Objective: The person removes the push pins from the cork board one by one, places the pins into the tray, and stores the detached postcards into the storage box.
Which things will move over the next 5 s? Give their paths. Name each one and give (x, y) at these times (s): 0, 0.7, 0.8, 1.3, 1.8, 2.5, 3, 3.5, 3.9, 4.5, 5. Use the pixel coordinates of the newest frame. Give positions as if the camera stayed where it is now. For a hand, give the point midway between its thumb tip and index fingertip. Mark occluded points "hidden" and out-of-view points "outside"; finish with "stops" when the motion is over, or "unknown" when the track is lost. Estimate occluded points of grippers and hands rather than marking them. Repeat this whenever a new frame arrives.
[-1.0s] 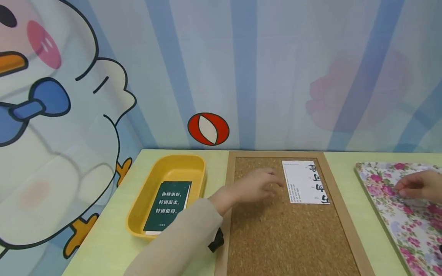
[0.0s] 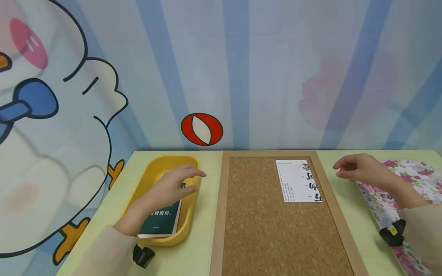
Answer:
left hand: (203, 179) (157, 183) (153, 183) (143, 184) (143, 189) stops
right hand: (325, 169) (305, 170) (304, 171) (301, 174) (300, 173) (298, 174) stops

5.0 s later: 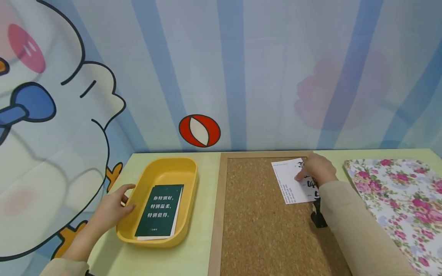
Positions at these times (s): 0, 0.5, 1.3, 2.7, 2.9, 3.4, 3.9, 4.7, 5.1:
white postcard with dark green calligraphy: (296, 180) (296, 181) (297, 179) (285, 168) (282, 166) (272, 165) (262, 164) (240, 166) (229, 170)
right hand: (294, 174) (297, 171) (298, 171) (288, 160) (285, 159) (277, 158) (268, 156) (249, 158) (239, 159)

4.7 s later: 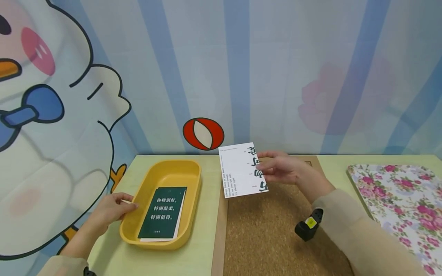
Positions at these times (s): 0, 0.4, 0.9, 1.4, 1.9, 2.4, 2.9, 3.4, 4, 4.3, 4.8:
white postcard with dark green calligraphy: (243, 169) (232, 173) (220, 175) (207, 179) (198, 182) (188, 182) (180, 183) (174, 184) (170, 187) (166, 190) (159, 197)
right hand: (253, 161) (243, 162) (231, 165) (220, 168) (213, 171) (204, 172) (195, 172) (190, 172) (185, 174) (181, 177) (173, 182)

